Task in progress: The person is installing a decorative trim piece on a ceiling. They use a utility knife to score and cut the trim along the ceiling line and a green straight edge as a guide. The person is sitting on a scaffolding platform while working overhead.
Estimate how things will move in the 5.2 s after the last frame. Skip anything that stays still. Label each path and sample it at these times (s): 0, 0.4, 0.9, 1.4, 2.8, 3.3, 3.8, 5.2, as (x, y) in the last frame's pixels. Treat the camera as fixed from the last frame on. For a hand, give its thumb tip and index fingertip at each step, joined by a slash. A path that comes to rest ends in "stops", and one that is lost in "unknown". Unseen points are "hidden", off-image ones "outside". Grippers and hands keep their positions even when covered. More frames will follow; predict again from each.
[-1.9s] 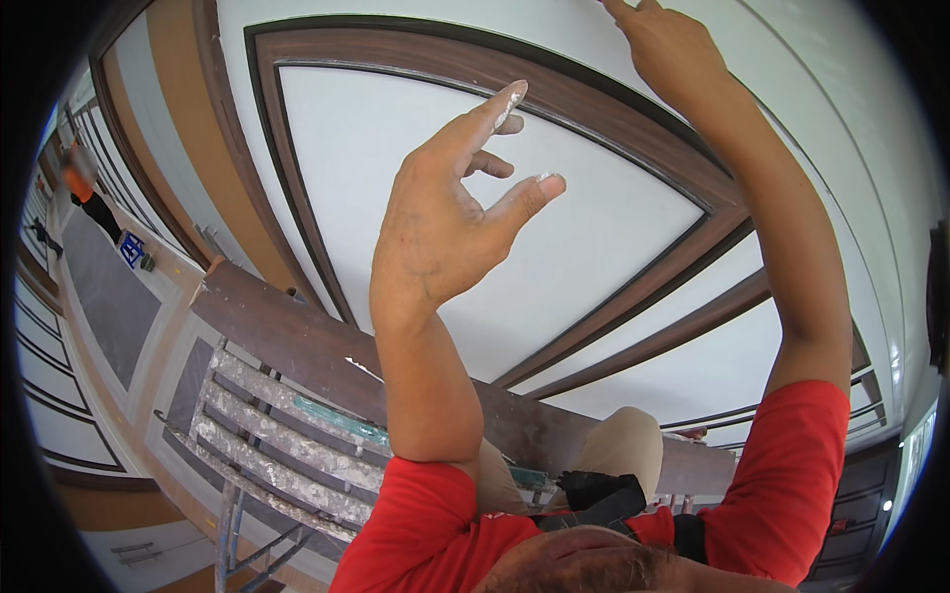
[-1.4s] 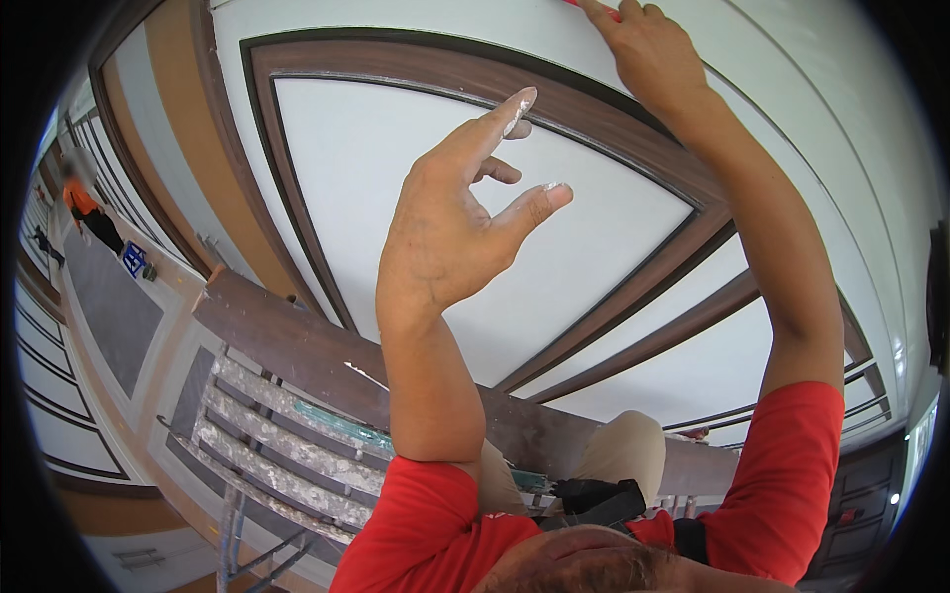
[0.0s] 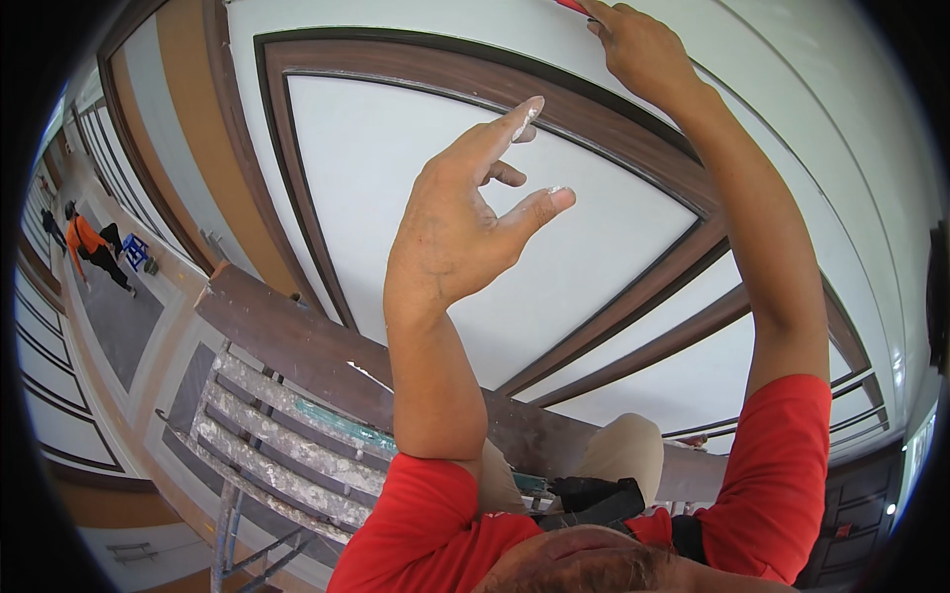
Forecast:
red utility knife: (579, 6) (579, 1) outside outside outside outside outside (672, 289)
left hand: (571, 200)/(532, 105) (564, 194)/(511, 97) (566, 195)/(512, 92) (562, 194)/(508, 86) (545, 187)/(497, 91) (556, 191)/(492, 85) (557, 191)/(493, 86) (522, 25)/(501, 8)
right hand: (602, 24)/outside (603, 19)/outside (609, 13)/outside (605, 10)/outside (599, 6)/outside (601, 6)/outside (597, 11)/outside (677, 306)/(673, 282)

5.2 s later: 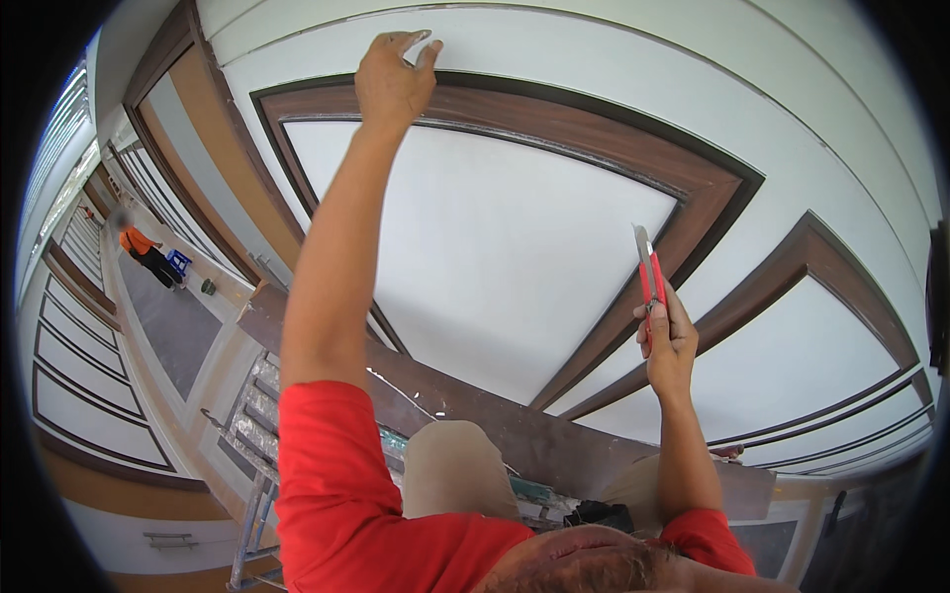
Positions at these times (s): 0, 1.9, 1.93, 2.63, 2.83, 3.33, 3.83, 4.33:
red utility knife: (652, 285) (454, 39) (454, 40) (456, 43) (463, 45) (472, 111) (706, 245) (728, 277)
left hand: (438, 45)/(420, 34) (561, 401)/(565, 374) (560, 400)/(564, 372) (553, 402)/(563, 372) (557, 403)/(569, 370) (510, 267)/(506, 259) (414, 3)/(438, 27) (421, 9)/(434, 21)
right hand: (656, 303)/(656, 277) (456, 43)/(463, 31) (455, 44)/(463, 32) (457, 16)/(449, 22) (461, 17)/(453, 24) (485, 106)/(473, 77) (726, 256)/(714, 211) (747, 288)/(737, 250)

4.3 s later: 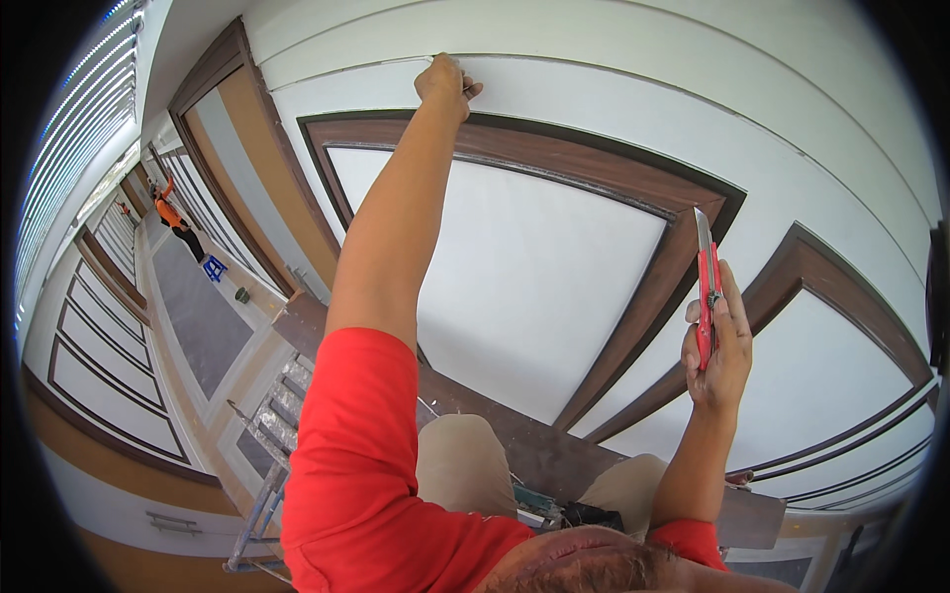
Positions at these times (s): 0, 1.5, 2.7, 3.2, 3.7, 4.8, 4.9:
red utility knife: (708, 289) (561, 145) hidden hidden hidden (354, 70) (353, 71)
left hand: (446, 55)/(457, 66) (555, 385)/(576, 318) (386, 295)/(403, 218) (377, 294)/(382, 209) (369, 285)/(378, 205) stops
right hand: (723, 297)/(719, 264) (568, 172)/(572, 127) (362, 58)/(356, 51) (363, 50)/(365, 44) (346, 57)/(354, 47) (356, 62)/(348, 60) (353, 62)/(345, 61)

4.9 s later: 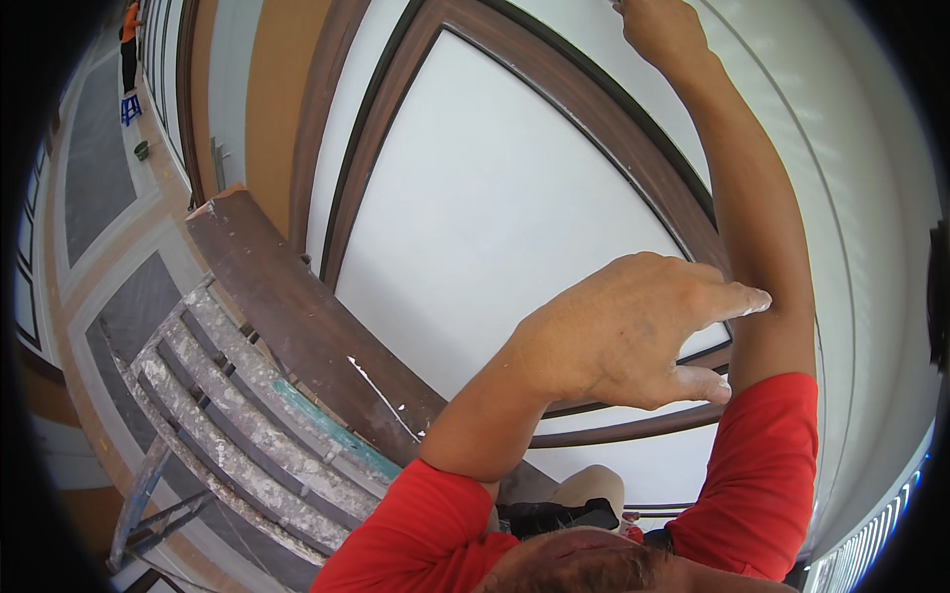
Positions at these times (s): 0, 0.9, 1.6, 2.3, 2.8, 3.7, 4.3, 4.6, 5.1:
red utility knife: (615, 4) (630, 5) outside hidden hidden (672, 33) (683, 54) (691, 137) (671, 384)
left hand: (709, 391)/(754, 295) (710, 400)/(753, 300) (705, 389)/(749, 290) (705, 384)/(741, 286) (707, 388)/(740, 282) (713, 392)/(752, 297) (721, 405)/(761, 314) (713, 397)/(741, 321) (774, 337)/(782, 311)
right hand: (637, 4)/outside (641, 12)/outside (637, 7)/outside outside outside (683, 41)/(696, 46) (704, 70)/(701, 60) (711, 177)/(718, 168) (671, 401)/(669, 386)

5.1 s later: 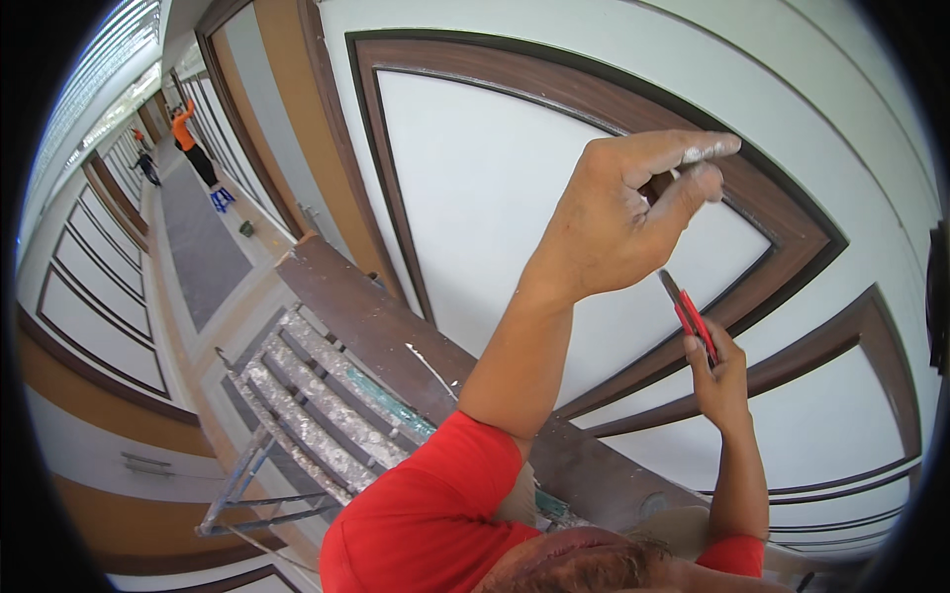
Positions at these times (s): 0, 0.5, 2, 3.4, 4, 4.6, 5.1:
red utility knife: (690, 317) (696, 385) (801, 366) (814, 367) (815, 374) (841, 370) (742, 411)
left hand: (714, 184)/(721, 144) (798, 221)/(781, 205) (768, 267)/(763, 238) (781, 245)/(766, 213) (805, 244)/(814, 192) (790, 295)/(820, 263) (607, 376)/(616, 350)
right hand: (691, 338)/(692, 321) (698, 406)/(697, 395) (788, 389)/(791, 359) (798, 396)/(810, 364) (807, 394)/(815, 365) (836, 385)/(837, 363) (732, 411)/(746, 395)

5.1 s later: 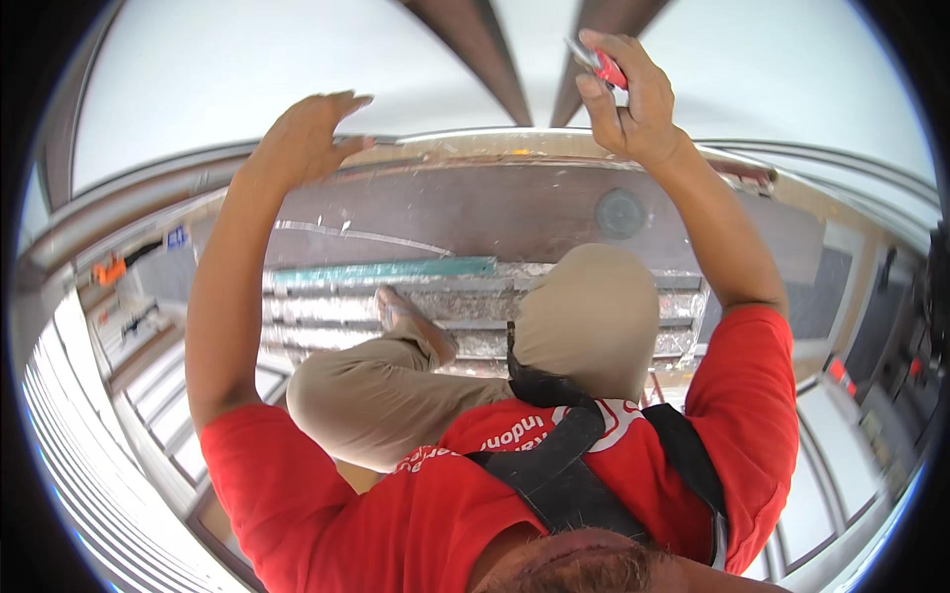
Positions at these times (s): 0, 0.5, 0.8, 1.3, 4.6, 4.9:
red utility knife: (603, 65) (551, 85) (545, 62) (434, 99) hidden hidden
green straight edge: (371, 271) (371, 271) (390, 266) (390, 235) hidden hidden
left hand: (363, 137)/(363, 95) (388, 264)/(386, 228) (391, 281)/(398, 255) (394, 247)/(399, 213) unknown
right hand: (576, 72)/(587, 32) (553, 98)/(539, 63) (533, 70)/(516, 25) (464, 118)/(441, 71) unknown

